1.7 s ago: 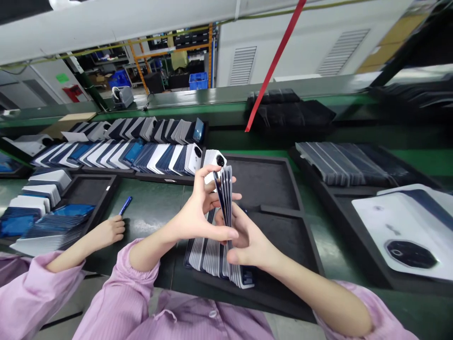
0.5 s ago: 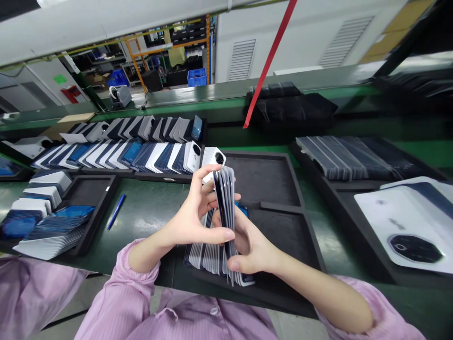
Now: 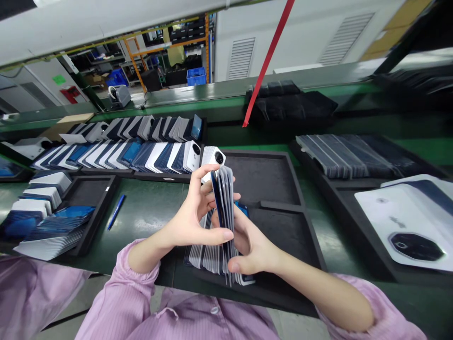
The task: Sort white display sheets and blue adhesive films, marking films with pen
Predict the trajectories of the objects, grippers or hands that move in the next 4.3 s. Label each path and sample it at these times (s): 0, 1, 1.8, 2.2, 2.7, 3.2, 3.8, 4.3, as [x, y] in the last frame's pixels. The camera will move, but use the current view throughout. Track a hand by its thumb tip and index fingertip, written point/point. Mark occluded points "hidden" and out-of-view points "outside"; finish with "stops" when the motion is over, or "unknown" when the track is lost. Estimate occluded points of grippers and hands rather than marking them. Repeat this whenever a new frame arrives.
stack of blue-filmed phone covers: [224, 215] [224, 198] [215, 186] [217, 187] [227, 187] [226, 187] [227, 196] [154, 201]
left hand: [237, 238]/[218, 170] [227, 189]/[228, 186] [220, 182]/[215, 175] [222, 186]/[218, 177] [213, 182]/[211, 175] [215, 187]/[210, 178] [232, 201]/[231, 173] [184, 207]/[153, 179]
right hand: [232, 273]/[214, 211] [215, 216]/[228, 195] [273, 183]/[277, 180] [252, 191]/[258, 180] [246, 191]/[249, 176] [249, 191]/[250, 171] [223, 212]/[226, 192] [153, 226]/[155, 196]

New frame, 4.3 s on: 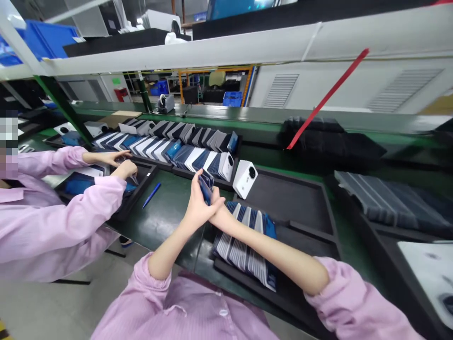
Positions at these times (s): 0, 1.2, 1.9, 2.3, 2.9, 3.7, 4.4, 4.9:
blue pen: [151, 195] [151, 195] [151, 195] [151, 195] [148, 199] [195, 192] hidden hidden
stack of blue-filmed phone covers: [206, 187] [190, 206] [192, 202] [184, 212] [186, 221] [185, 210] [170, 211] [237, 192]
white phone cover with blue film: hidden [182, 207] [164, 226] [160, 231] [155, 239] [169, 224] [182, 216] [238, 203]
left hand: [225, 201]/[203, 171] [191, 213]/[183, 193] [160, 212]/[156, 202] unknown
right hand: [193, 211]/[197, 187] [189, 219]/[181, 196] [190, 208]/[185, 197] [180, 207]/[182, 207] [157, 198]/[152, 197] [185, 208]/[195, 195] unknown

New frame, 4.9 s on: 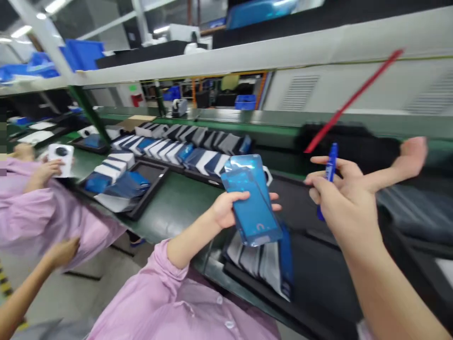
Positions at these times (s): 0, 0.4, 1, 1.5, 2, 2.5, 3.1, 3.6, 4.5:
blue pen: hidden outside [381, 247] [368, 249] [360, 228] [388, 284] [386, 267] [363, 262] [385, 301]
stack of blue-filmed phone covers: [252, 194] [297, 178] [289, 179] [289, 179] [293, 169] [291, 188] [301, 199] [293, 198] [293, 197]
white phone cover with blue film: [251, 206] [281, 195] [290, 197] [289, 197] [310, 209] [341, 267] [329, 263] stops
white phone cover with blue film: hidden hidden hidden hidden [289, 170] [281, 184] [291, 193] [290, 194] [338, 270]
left hand: [249, 195]/[269, 194] [262, 161]/[307, 182] [272, 172]/[302, 177] [271, 174]/[300, 178] [309, 191]/[303, 188] [274, 170]/[302, 184] [286, 190]/[311, 203] [287, 191]/[312, 206] [286, 183]/[302, 191]

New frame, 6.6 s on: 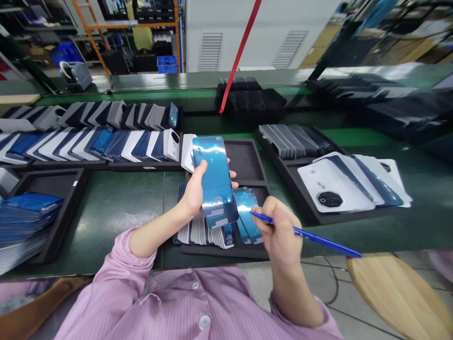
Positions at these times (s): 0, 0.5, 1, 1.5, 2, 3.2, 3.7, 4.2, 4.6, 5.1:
blue pen: [304, 234] [269, 228] [269, 224] [294, 216] [322, 225] [312, 214] [149, 216] [144, 211] [141, 208] [141, 208]
stack of blue-filmed phone covers: [214, 183] [214, 185] [213, 184] [215, 172] [213, 183] [211, 184] [185, 199] [163, 190] [191, 186] [238, 198]
white phone cover with blue film: [214, 177] [216, 178] [214, 177] [247, 188] [252, 217] [252, 217] [252, 217] [252, 217] [240, 204] [285, 215]
left hand: [204, 159]/[228, 161] [202, 160]/[229, 163] [203, 158]/[228, 163] [226, 168]/[229, 166] [196, 152]/[226, 160] [189, 154]/[221, 157] [139, 167]/[203, 154] [120, 149]/[180, 146] [164, 147]/[203, 152] [263, 223]/[244, 175]
right hand: [276, 207]/[268, 222] [225, 211]/[239, 224] [232, 207]/[243, 219] [255, 196]/[277, 203] [283, 202]/[266, 202] [273, 192]/[279, 199] [142, 188]/[141, 171] unknown

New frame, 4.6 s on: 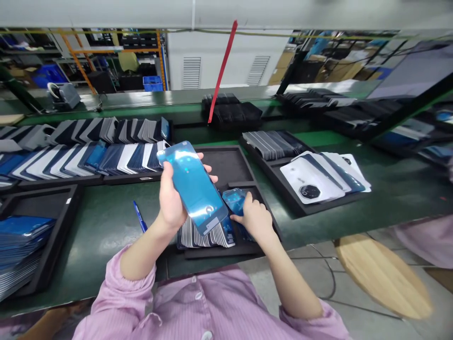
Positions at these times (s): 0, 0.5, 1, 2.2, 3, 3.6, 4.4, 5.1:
stack of blue-filmed phone covers: [194, 187] [250, 201] [294, 213] [274, 220] [282, 225] [244, 214] [241, 226] [233, 223]
white phone cover with blue film: [236, 204] [276, 205] hidden hidden hidden hidden hidden hidden
left hand: [168, 153]/[201, 156] [260, 214]/[237, 175] [279, 241]/[269, 193] [278, 204]/[252, 193] [303, 220]/[271, 174] [242, 214]/[226, 197] [233, 261]/[223, 221] [245, 247]/[244, 248]
right hand: [232, 216]/[248, 194] [253, 206]/[251, 187] [251, 228]/[249, 194] [249, 236]/[242, 218] [302, 234]/[254, 221] [233, 214]/[235, 210] [230, 209]/[229, 214] [226, 208]/[211, 208]

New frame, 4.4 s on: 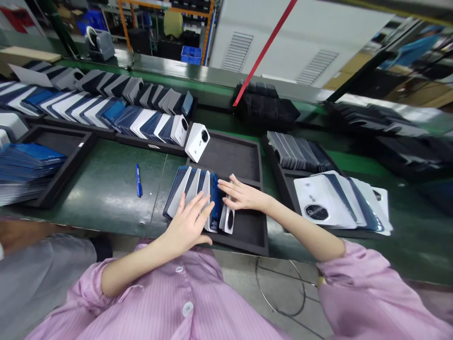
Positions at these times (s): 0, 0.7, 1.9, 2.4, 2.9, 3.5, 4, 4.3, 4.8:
stack of blue-filmed phone covers: [228, 213] [221, 207] [234, 206] stops
stack of white phone covers: [197, 142] [197, 142] [199, 142] [246, 136] [272, 146] [253, 156] [248, 168] [250, 169] [254, 169]
left hand: [210, 242]/[214, 205] [225, 234]/[224, 235] [200, 142]/[195, 137] [221, 148]/[226, 144] [238, 164]/[244, 155] [261, 174]/[252, 142] [260, 171]/[260, 175] [267, 178]/[261, 176] [266, 184]/[268, 171]
right hand: [225, 198]/[223, 203] [221, 196]/[207, 192] [225, 158]/[223, 154] [244, 146]/[236, 139] [259, 148]/[256, 129] [269, 158]/[262, 126] [283, 143]/[281, 145] [290, 149]/[286, 154] [285, 160]/[283, 158]

